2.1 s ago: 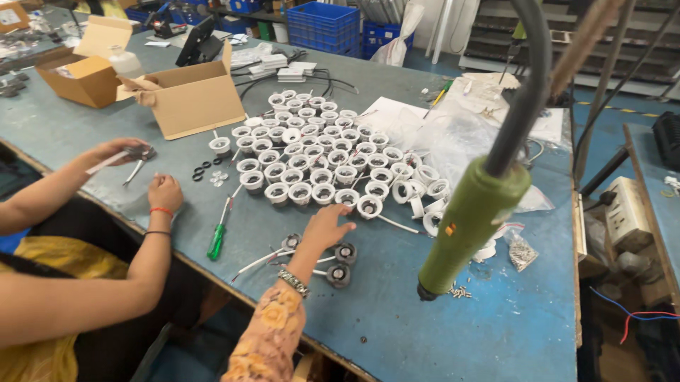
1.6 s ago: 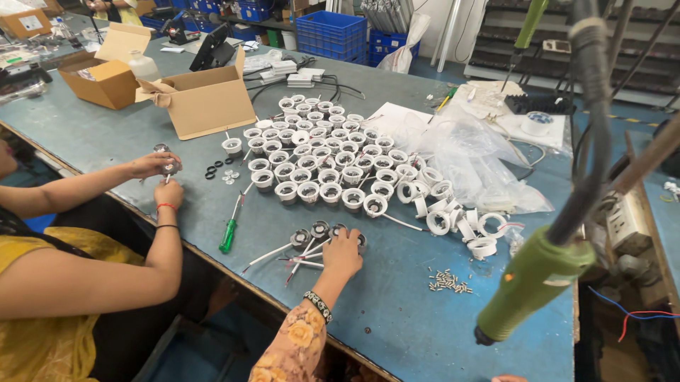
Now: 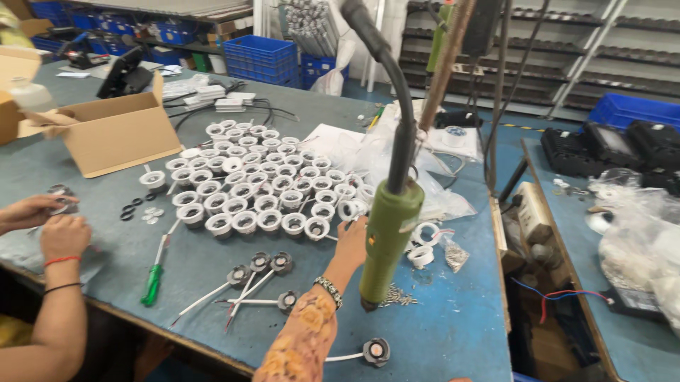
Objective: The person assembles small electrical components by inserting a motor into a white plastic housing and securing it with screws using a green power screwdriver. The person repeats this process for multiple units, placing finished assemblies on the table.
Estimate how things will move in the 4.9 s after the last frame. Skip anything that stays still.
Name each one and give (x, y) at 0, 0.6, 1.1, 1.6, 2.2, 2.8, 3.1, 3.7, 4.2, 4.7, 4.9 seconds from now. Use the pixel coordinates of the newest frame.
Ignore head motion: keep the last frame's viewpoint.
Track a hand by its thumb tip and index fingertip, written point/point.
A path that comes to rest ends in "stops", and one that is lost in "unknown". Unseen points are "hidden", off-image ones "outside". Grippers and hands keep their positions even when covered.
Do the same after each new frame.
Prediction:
grey motor with white cable: (376, 351) (376, 351) (376, 351) (379, 340) (380, 343) (376, 344) (376, 343) (375, 343) (373, 340) stops
white plastic ring housing: hidden (337, 297) (336, 303) (339, 308) (366, 325) (377, 339) stops
left hand: (375, 242)/(376, 231) (330, 320)/(335, 304) (355, 322)/(325, 281) (338, 331)/(343, 292) (369, 351)/(363, 301) (384, 367)/(375, 315) (382, 368)/(374, 317) (389, 363)/(375, 316) stops
right hand: (460, 359)/(466, 361) (447, 371)/(451, 371) (442, 374)/(445, 371) (381, 356)/(388, 323) (385, 363)/(395, 318) (386, 367)/(396, 316) (385, 366)/(395, 318) (385, 367)/(391, 319) (378, 372)/(383, 322) stops

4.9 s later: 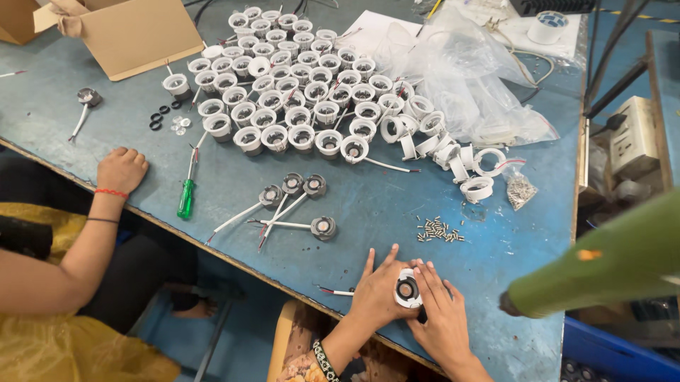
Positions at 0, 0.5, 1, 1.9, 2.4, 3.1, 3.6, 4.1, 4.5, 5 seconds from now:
grey motor with white cable: (406, 290) (411, 291) (402, 323) (406, 320) (414, 296) (410, 312) (405, 316) (430, 329) (423, 340) (418, 336)
white plastic ring housing: (408, 288) (412, 286) (403, 306) (407, 305) (419, 286) (415, 298) (407, 302) (426, 312) (424, 321) (416, 316)
left hand: (418, 307)/(411, 267) (421, 311)/(406, 261) (393, 353)/(387, 297) (399, 328)/(398, 296) (400, 297)/(408, 283) (407, 318)/(406, 294) (408, 323)/(399, 289) (424, 350)/(413, 306) (420, 350)/(412, 314) (417, 348)/(406, 307)
right hand: (411, 314)/(417, 269) (409, 320)/(423, 275) (400, 334)/(412, 295) (404, 330)/(416, 297) unknown

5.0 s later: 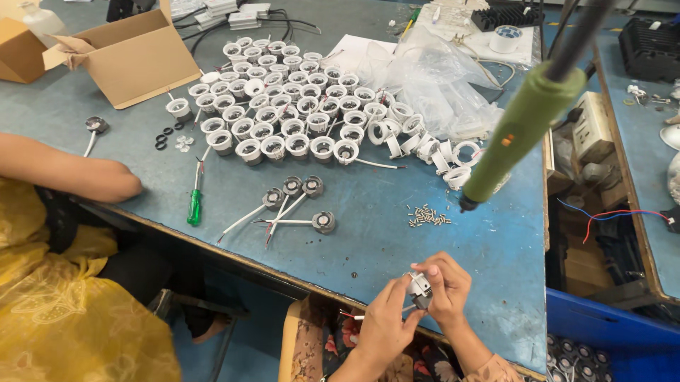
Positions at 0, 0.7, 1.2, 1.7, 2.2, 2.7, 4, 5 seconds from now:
grey motor with white cable: (422, 298) (420, 285) (404, 294) (402, 290) (419, 310) (433, 336) (410, 297) (409, 295)
white plastic ring housing: (419, 283) (414, 274) (406, 283) (407, 282) (417, 294) (430, 319) (409, 282) (408, 282)
small metal screw: hidden hidden hidden hidden hidden hidden (436, 219) (416, 281)
left hand: (422, 312)/(409, 276) (421, 303)/(411, 270) (405, 308)/(402, 268) (400, 303)/(405, 270) (419, 322)/(405, 273) (427, 336)/(422, 303) (414, 306)/(410, 269) (413, 304)/(410, 268)
right hand: (431, 265)/(417, 267) (440, 255)/(418, 263) (417, 267)/(410, 270) (415, 260)/(420, 275) (445, 275)/(427, 283) (463, 308)/(436, 305) (439, 224)/(439, 218) (424, 282)/(419, 279)

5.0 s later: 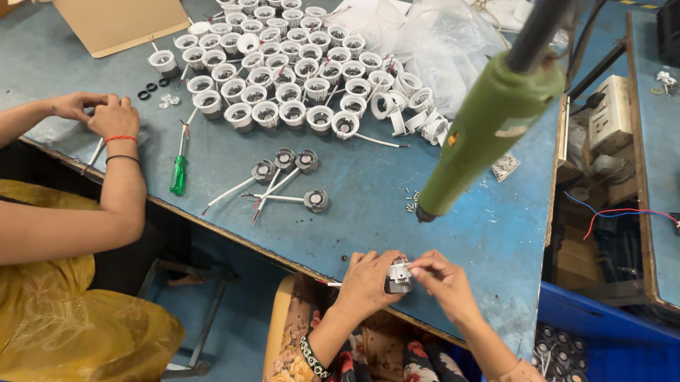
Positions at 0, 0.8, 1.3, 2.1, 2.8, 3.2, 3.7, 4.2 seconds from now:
green power screwdriver: (487, 133) (487, 133) (538, 243) (506, 284) (470, 261) (459, 269) (549, 224) (500, 249)
grey motor with white cable: (398, 284) (397, 285) (398, 288) (397, 285) (398, 284) (400, 284) (402, 287) (414, 296)
white plastic ring housing: (398, 272) (399, 270) (401, 276) (399, 273) (402, 272) (403, 272) (408, 277) (416, 281)
left hand: (402, 293)/(402, 258) (401, 295)/(401, 258) (406, 294)/(412, 265) (405, 290)/(408, 261) (406, 289)/(409, 259) (407, 286)/(409, 258) (407, 290)/(408, 266) (416, 309)/(412, 270)
right hand: (415, 271)/(410, 267) (523, 217)/(514, 206) (484, 254)/(491, 234) (485, 291)/(484, 268) (468, 280)/(470, 263) (459, 288)/(462, 266) (509, 262)/(528, 235) (425, 308)/(436, 273)

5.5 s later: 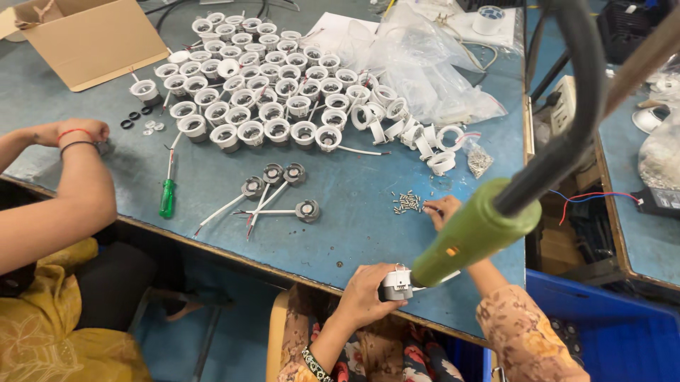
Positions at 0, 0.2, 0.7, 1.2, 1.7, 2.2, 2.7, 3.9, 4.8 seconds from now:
green power screwdriver: (473, 233) (473, 233) (473, 233) (473, 233) (440, 114) (499, 263) (493, 269) (423, 230) (463, 119)
grey motor with white cable: (395, 293) (391, 293) (386, 287) (385, 290) (389, 294) (384, 290) (383, 287) (382, 271) (392, 268)
white plastic ring housing: (396, 280) (392, 280) (391, 275) (391, 276) (389, 280) (385, 277) (384, 275) (383, 261) (394, 261)
small metal screw: hidden (414, 207) (405, 275) (399, 282) hidden hidden hidden hidden hidden
left hand: (406, 304)/(401, 270) (403, 304)/(398, 272) (404, 301)/(398, 268) (404, 300)/(398, 267) (408, 303)/(400, 267) (406, 299)/(405, 262) (406, 296)/(405, 261) (406, 286)/(401, 259) (400, 285)/(393, 265)
right hand: (426, 210)/(425, 205) (417, 211)/(417, 208) (413, 276)/(411, 268) (412, 288)/(408, 279) (390, 175)/(415, 132) (453, 264)/(460, 262) (455, 268)/(459, 265) (437, 273)/(443, 270) (490, 260)/(495, 246)

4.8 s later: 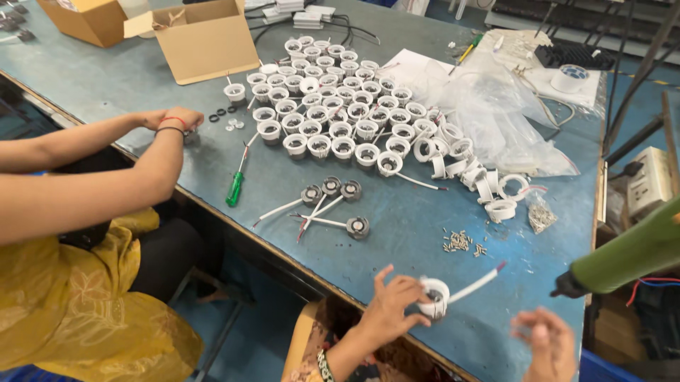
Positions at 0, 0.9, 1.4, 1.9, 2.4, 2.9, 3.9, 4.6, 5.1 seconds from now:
grey motor with white cable: (430, 301) (402, 176) stops
white plastic ring housing: (433, 295) (402, 173) stops
grey motor with white cable: (358, 227) (360, 222) (414, 279) (418, 278) (418, 271) stops
white plastic ring housing: (500, 210) hidden hidden (505, 211) (464, 304) (420, 294) (422, 273) stops
left hand: (430, 323)/(426, 300) (368, 232)/(366, 199) (416, 297)/(411, 261) (410, 280)/(394, 251) (405, 279)/(396, 255) (421, 327)/(412, 275) (426, 297)/(426, 252) (426, 294)/(426, 253) (422, 241)/(431, 237)
right hand: (530, 323)/(538, 310) (473, 336)/(480, 328) (488, 301)/(492, 297) (495, 219)/(509, 213) (492, 312)/(465, 301) (418, 317)/(436, 299) (426, 295)/(435, 270) (428, 293)/(437, 275) (423, 291)/(435, 274)

